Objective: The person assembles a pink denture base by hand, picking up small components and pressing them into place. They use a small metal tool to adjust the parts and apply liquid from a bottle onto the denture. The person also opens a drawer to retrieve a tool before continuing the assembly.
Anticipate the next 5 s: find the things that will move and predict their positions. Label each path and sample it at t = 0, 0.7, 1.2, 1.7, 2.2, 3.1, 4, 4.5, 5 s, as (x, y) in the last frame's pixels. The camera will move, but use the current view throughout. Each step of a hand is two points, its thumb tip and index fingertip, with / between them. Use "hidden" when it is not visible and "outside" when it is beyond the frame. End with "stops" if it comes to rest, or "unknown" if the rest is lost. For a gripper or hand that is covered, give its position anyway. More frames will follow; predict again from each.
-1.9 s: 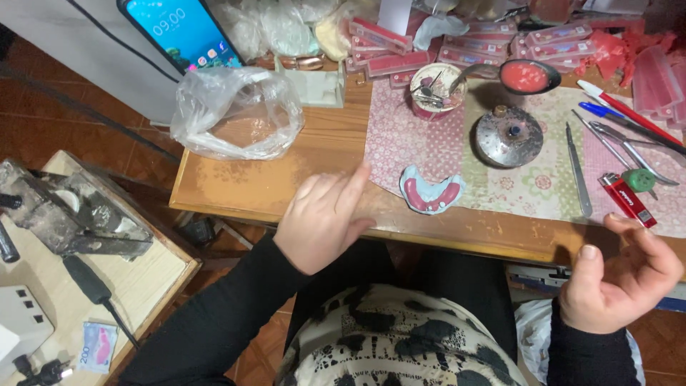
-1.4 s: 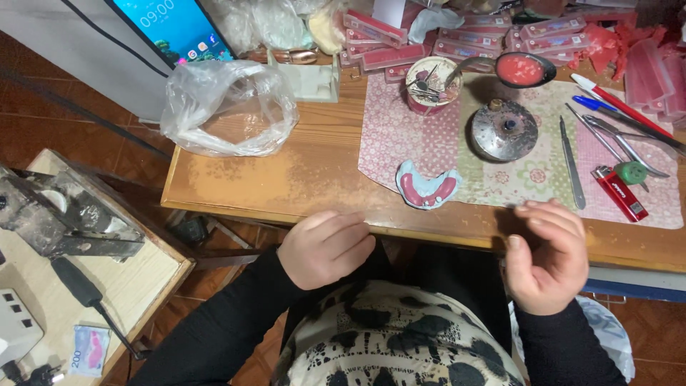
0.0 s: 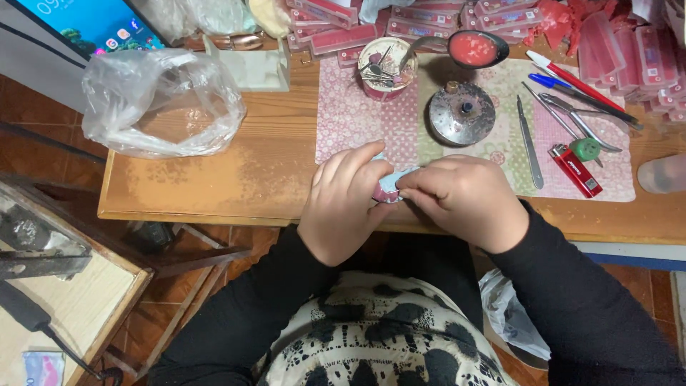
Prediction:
left hand: (389, 209)/(387, 166) (393, 212)/(386, 196) (389, 211)/(386, 195) (389, 210)/(385, 196) (387, 211)/(380, 199) (384, 210)/(379, 194) (377, 209)/(380, 187) (379, 208)/(381, 188) (377, 202)/(373, 192)
right hand: (409, 195)/(405, 188) (407, 198)/(403, 191) (416, 202)/(411, 191) (413, 204)/(412, 195) (417, 217)/(406, 200) (410, 204)/(405, 191) (413, 202)/(408, 173) (405, 202)/(395, 179) (410, 206)/(391, 186)

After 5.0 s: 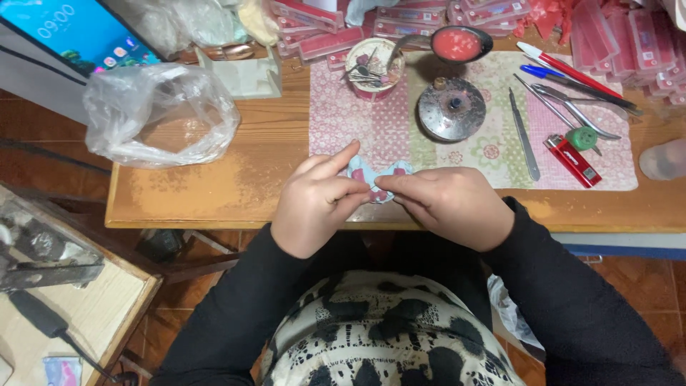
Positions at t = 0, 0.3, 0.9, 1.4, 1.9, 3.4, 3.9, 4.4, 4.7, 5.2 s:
blue dental model with pink denture base: (378, 181) (380, 181) (372, 176) (372, 176) (380, 156) (371, 132) (372, 130) (375, 134) stops
translucent plastic bottle with nozzle: (666, 160) (666, 160) (666, 160) outside (557, 155) (452, 164) (432, 180) (400, 183) (398, 189) (405, 187)
left hand: (367, 199)/(362, 189) (328, 182)/(323, 173) (319, 187)/(302, 158) (380, 205)/(348, 151) (388, 186)/(354, 125) (374, 167)/(343, 100) stops
right hand: (400, 202)/(379, 183) (397, 201)/(381, 184) (586, 196)/(596, 188) (643, 159)/outside (526, 169)/(533, 138) (486, 159)/(484, 135) (471, 186)/(480, 137) (410, 207)/(424, 156) (411, 210)/(421, 162) (411, 207)/(424, 162)

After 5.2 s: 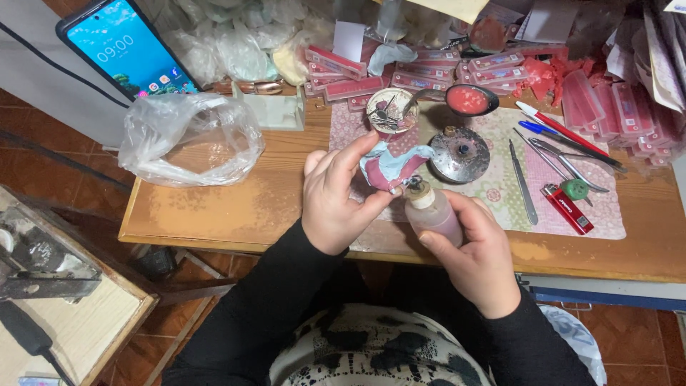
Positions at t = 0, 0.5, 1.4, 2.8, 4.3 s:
blue dental model with pink denture base: (393, 169) (396, 173) (400, 204) (394, 211) (394, 211)
translucent plastic bottle with nozzle: (432, 216) (471, 209) outside hidden (644, 211)
left hand: (391, 194)/(371, 136) (395, 201)/(380, 140) (400, 231)/(374, 177) (319, 215)/(317, 187) (395, 215)/(395, 203)
right hand: (421, 238)/(435, 196) (455, 233)/(469, 194) (654, 224)/outside (457, 196)/(458, 196) (415, 212)/(411, 210)

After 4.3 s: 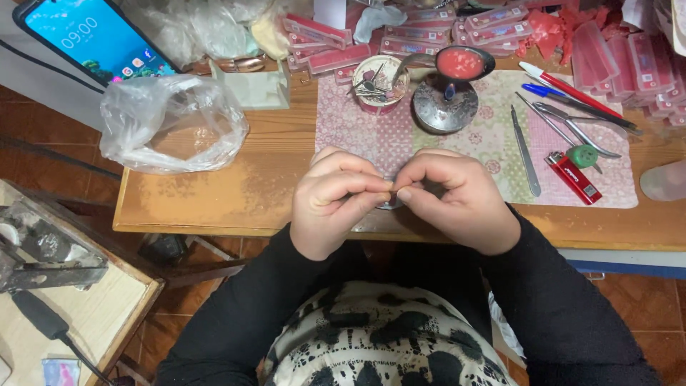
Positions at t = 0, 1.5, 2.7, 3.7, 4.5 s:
left hand: (384, 196)/(383, 184) (383, 212)/(382, 203) stops
right hand: (405, 193)/(401, 190) (410, 212)/(412, 205) (412, 214)/(406, 203) (409, 213)/(400, 204) (413, 213)/(400, 204)

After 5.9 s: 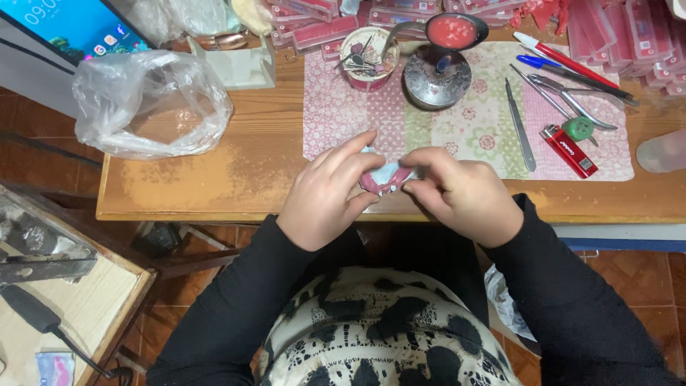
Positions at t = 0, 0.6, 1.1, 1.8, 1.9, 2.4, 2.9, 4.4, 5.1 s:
blue dental model with pink denture base: (384, 175) (381, 173) (380, 174) (379, 173) (378, 169) (373, 153) (373, 153) (378, 156) (381, 154)
thin metal wax spatula: (551, 102) (551, 102) (551, 102) (551, 102) (551, 102) (551, 102) (539, 97) (510, 107) (513, 109)
red lighter: (569, 151) (569, 151) (569, 151) (569, 151) (569, 151) (569, 151) (552, 150) (590, 159) (590, 159)
left hand: (373, 200)/(375, 165) (373, 202)/(369, 135) (371, 202)/(365, 131) (372, 201)/(365, 135) (372, 199)/(362, 134) (366, 187)/(345, 126) (371, 189)/(347, 124) (383, 202)/(382, 112) (381, 194)/(385, 122)
right hand: (409, 188)/(412, 162) (454, 173)/(473, 147) (453, 173)/(469, 150) (445, 176)/(464, 179) (447, 179)/(468, 181) (613, 111)/(620, 107) (563, 97)/(568, 93) (525, 95)/(505, 90) (527, 99)/(507, 90)

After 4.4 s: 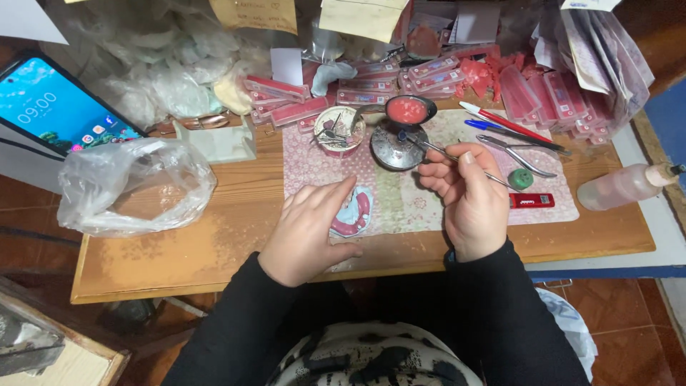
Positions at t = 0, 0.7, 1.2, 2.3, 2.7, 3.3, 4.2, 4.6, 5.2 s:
thin metal wax spatula: (461, 162) (463, 164) (464, 165) (461, 165) (461, 166) (463, 166) (461, 166) (441, 238) (430, 240)
left hand: (359, 255)/(350, 174) (356, 248)/(354, 183) (356, 250)/(355, 187) (357, 251)/(357, 188) (356, 252)/(357, 189) (356, 252)/(357, 189) (357, 250)/(356, 188) (353, 244)/(354, 185) (351, 241)/(352, 185)
right hand: (470, 154)/(454, 150) (472, 157)/(455, 150) (470, 158)/(449, 148) (473, 157)/(448, 150) (473, 157)/(448, 150) (474, 158)/(451, 150) (473, 158)/(448, 149) (432, 225)/(418, 216) (413, 233)/(399, 222)

